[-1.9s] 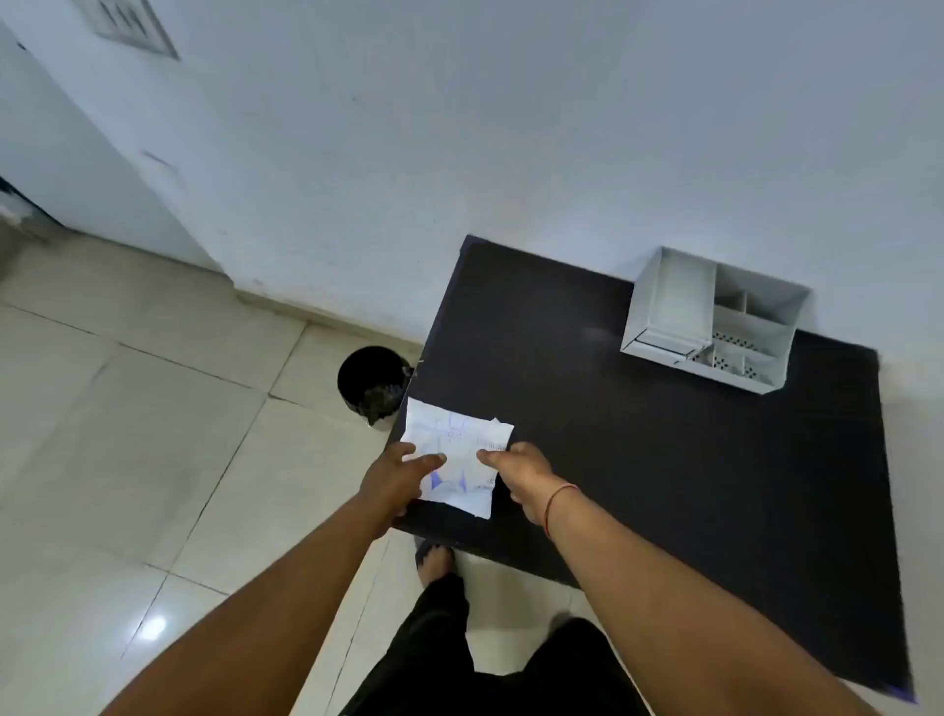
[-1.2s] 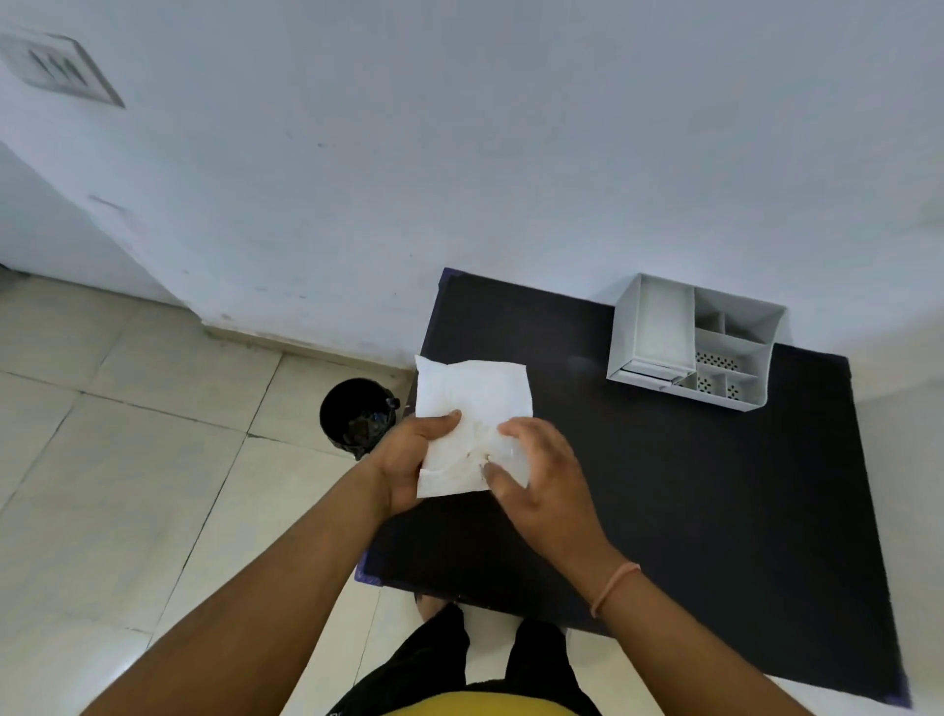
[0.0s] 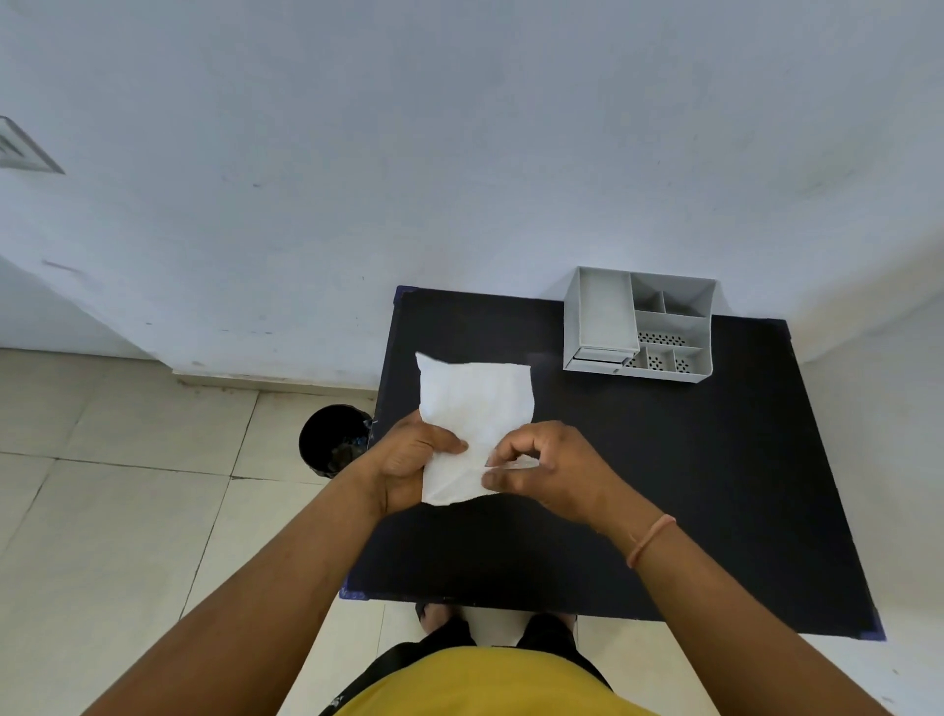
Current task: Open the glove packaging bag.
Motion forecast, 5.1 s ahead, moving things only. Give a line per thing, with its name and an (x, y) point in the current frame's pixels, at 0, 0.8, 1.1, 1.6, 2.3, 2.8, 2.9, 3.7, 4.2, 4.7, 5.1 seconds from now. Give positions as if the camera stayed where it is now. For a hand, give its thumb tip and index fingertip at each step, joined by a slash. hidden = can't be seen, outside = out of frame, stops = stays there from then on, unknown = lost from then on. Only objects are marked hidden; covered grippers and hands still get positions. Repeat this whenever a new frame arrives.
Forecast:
white paper packaging bag with blue print: (474, 425) (511, 494) (507, 502) (507, 481) (502, 493) (496, 533) (495, 497) (489, 509) (478, 507) (481, 511) (481, 516)
left hand: (467, 446)/(475, 416) (518, 470)/(516, 462) (493, 468)/(494, 453) (503, 485)/(484, 439) (506, 459)/(508, 463) (499, 467)/(501, 444) (461, 429)/(441, 403) (459, 493)/(463, 478) (451, 493)/(456, 478) (456, 499)/(460, 481) (453, 483)/(460, 483)
right hand: (485, 474)/(490, 469) (512, 494)/(505, 461) (516, 500)/(512, 462) (540, 468)/(531, 437) (547, 483)/(519, 479) (508, 531)/(501, 505) (517, 530)/(508, 498) (540, 504)/(530, 498) (524, 509)/(516, 500) (524, 514)/(517, 522) (511, 507)/(500, 512)

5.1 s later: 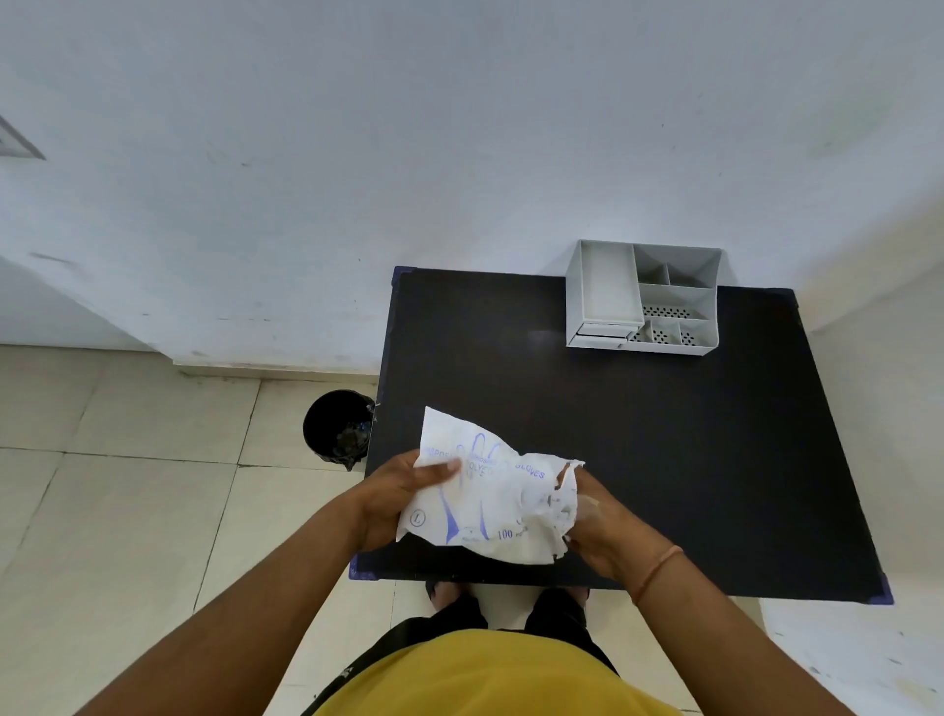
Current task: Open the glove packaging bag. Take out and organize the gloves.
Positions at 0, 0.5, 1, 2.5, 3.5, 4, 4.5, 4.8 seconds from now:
white paper packaging bag with blue print: (487, 493) (481, 476) (504, 469) (442, 481) (426, 482) stops
bundle of white plastic gloves: hidden (578, 460) (608, 462) (607, 473) (665, 446) (709, 451) (770, 482) (798, 478)
left hand: (458, 461)/(465, 462) (424, 441)/(437, 468) (476, 491)/(477, 484) (437, 505)/(400, 476) (630, 389)/(640, 423) (704, 466)/(681, 455) (773, 505)/(744, 429) (783, 495)/(783, 466)
right hand: (517, 483)/(506, 489) (570, 467)/(562, 456) (589, 465)/(592, 450) (658, 464)/(649, 459) (715, 445)/(673, 455) (736, 466)/(719, 443) (805, 474)/(780, 428) (843, 448)/(818, 458)

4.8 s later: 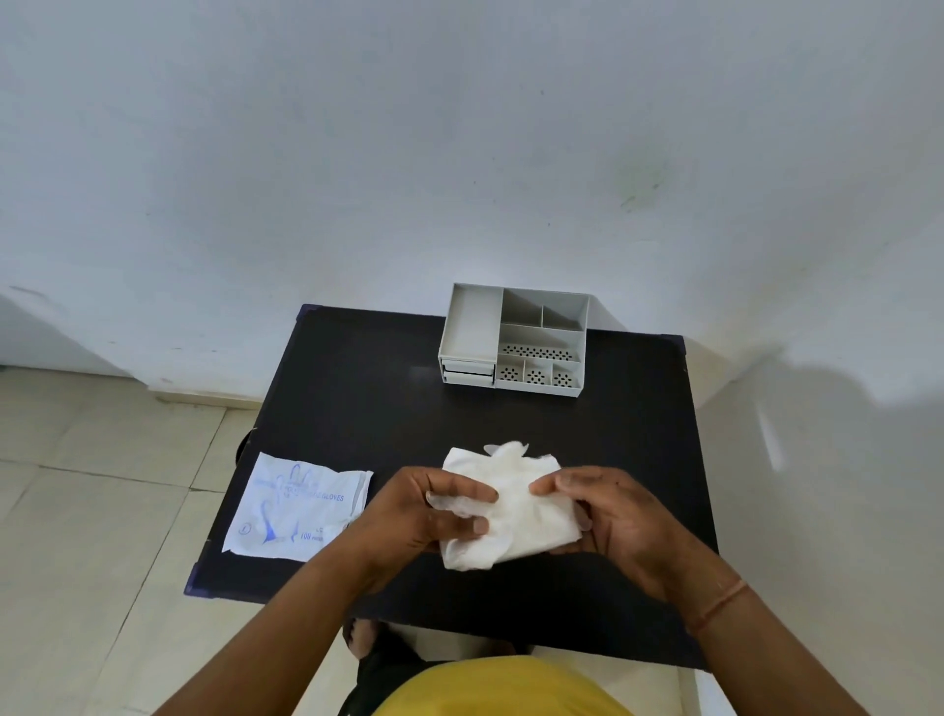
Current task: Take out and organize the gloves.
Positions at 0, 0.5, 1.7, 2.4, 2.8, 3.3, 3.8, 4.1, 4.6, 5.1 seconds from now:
bundle of white plastic gloves: (509, 508) (507, 492) (475, 520) (486, 465) (476, 467) (464, 493) (471, 480) (471, 478) (455, 506) (488, 479)
left hand: (484, 523)/(495, 495) (484, 515)/(494, 471) (460, 546)/(452, 502) (465, 502)/(444, 464) (406, 476)/(412, 444) (468, 490)/(458, 478) (380, 454)/(435, 450) (423, 456)/(450, 460) (433, 470)/(436, 467) (456, 491)/(457, 439)
right hand: (563, 481)/(538, 490) (548, 444)/(494, 457) (495, 531)/(484, 474) (500, 489)/(499, 447) (499, 495)/(488, 455) (476, 517)/(474, 470) (472, 524)/(470, 470) (477, 529)/(464, 487) (487, 514)/(475, 486) (513, 500)/(499, 469)

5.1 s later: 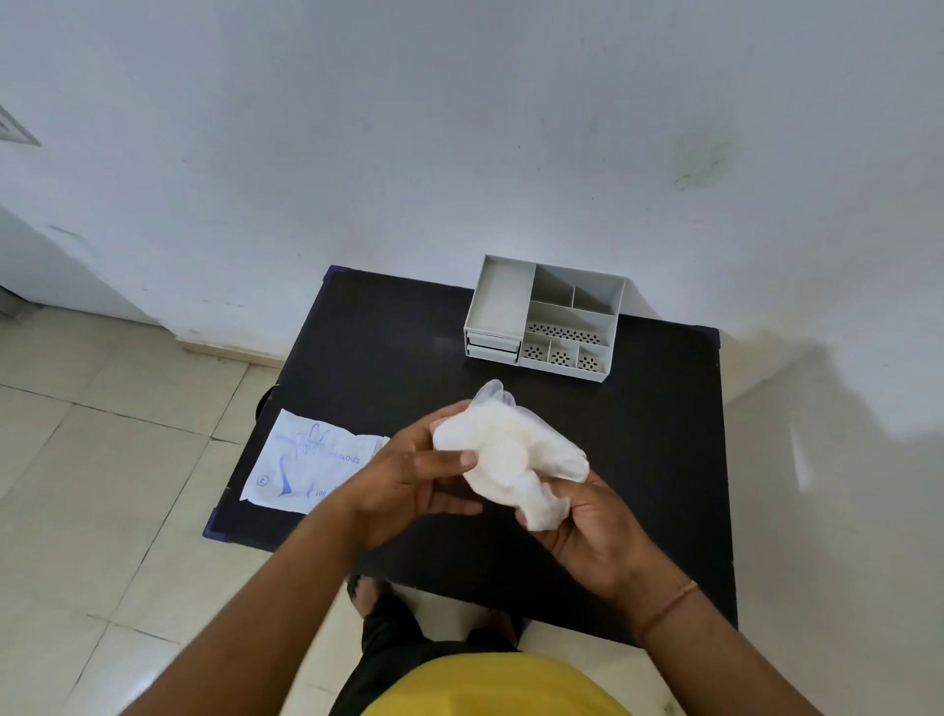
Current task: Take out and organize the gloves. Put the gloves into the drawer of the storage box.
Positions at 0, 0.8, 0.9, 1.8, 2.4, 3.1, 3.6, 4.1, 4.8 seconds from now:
bundle of white plastic gloves: (509, 455) (514, 464) (512, 465) (518, 400) (523, 394) (517, 383) (478, 370) (479, 381) (483, 364)
small gray storage box drawer: (491, 351) (491, 351) (491, 351) (490, 332) (474, 335) (462, 328) (434, 246) stops
left hand: (476, 464)/(480, 411) (472, 458)/(473, 457) (474, 456)/(472, 457) (479, 345)/(483, 343) (458, 382)/(464, 383) (449, 390)/(447, 403) (464, 366)/(467, 373) (466, 383)/(464, 372) (465, 369)/(458, 348)
right hand: (532, 478)/(521, 446) (555, 495)/(536, 441) (542, 487)/(531, 443) (524, 425)/(526, 419) (526, 424)/(535, 408) (520, 411)/(531, 398) (479, 390)/(487, 379) (489, 402)/(493, 398) (490, 380)/(511, 372)

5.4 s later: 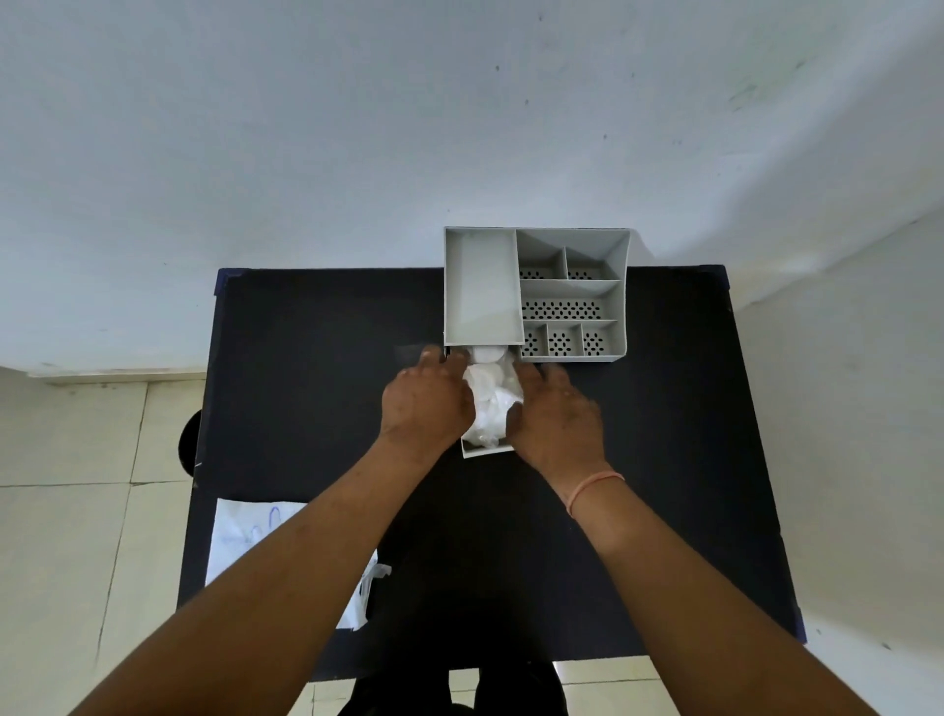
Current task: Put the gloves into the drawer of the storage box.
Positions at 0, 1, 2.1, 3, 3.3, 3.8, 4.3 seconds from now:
bundle of white plastic gloves: (490, 397) (487, 393) (480, 389) (483, 388) (485, 379) (490, 372) (480, 367)
small gray storage box drawer: (488, 409) (488, 409) (488, 409) (484, 397) (485, 390) (490, 379) (483, 374)
left hand: (457, 385)/(459, 354) (473, 405)/(467, 399) (459, 426)/(459, 384) (463, 413)/(470, 370) (480, 395)/(476, 358) (470, 381)/(461, 346) (455, 379)/(460, 374)
right hand: (515, 412)/(517, 356) (519, 407)/(514, 406) (475, 434)/(504, 389) (489, 429)/(504, 376) (486, 412)/(500, 371) (506, 394)/(516, 348) (493, 378)/(496, 355)

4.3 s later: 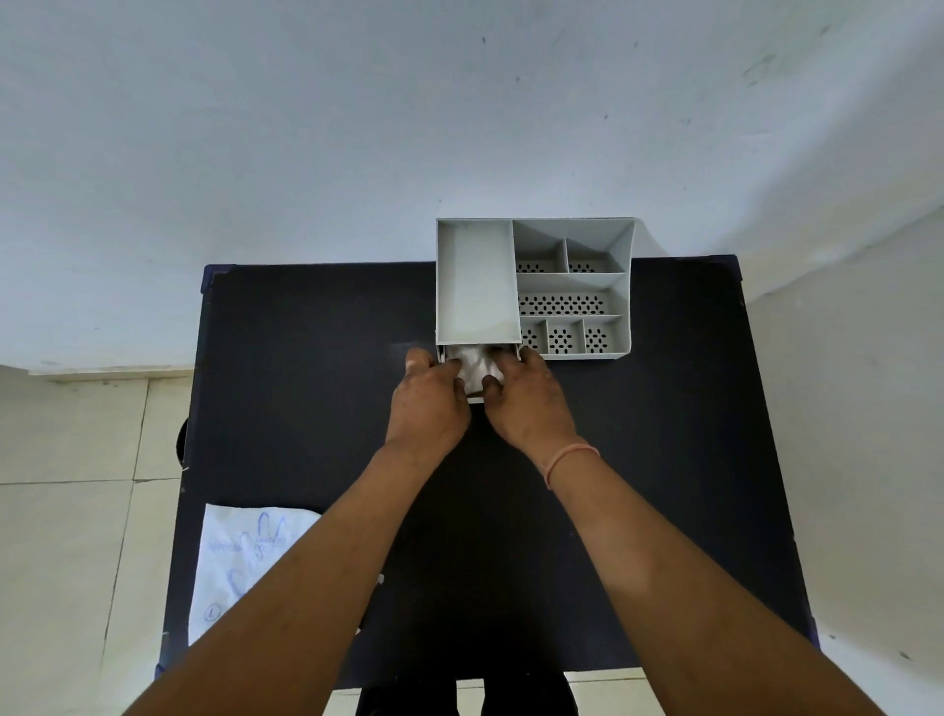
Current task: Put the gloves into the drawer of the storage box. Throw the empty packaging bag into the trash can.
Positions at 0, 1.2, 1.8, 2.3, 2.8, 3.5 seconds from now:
white paper packaging bag with blue print: (248, 558) (248, 558) (248, 558) (150, 657) outside (43, 453)
left hand: (448, 380)/(454, 375) (428, 368)/(430, 360) (273, 563)/(254, 547) (153, 679)/(112, 631) outside outside
right hand: (489, 379)/(492, 354) (511, 376)/(513, 359) (323, 552)/(366, 504) (136, 662)/(138, 668) outside (23, 472)/(34, 464)

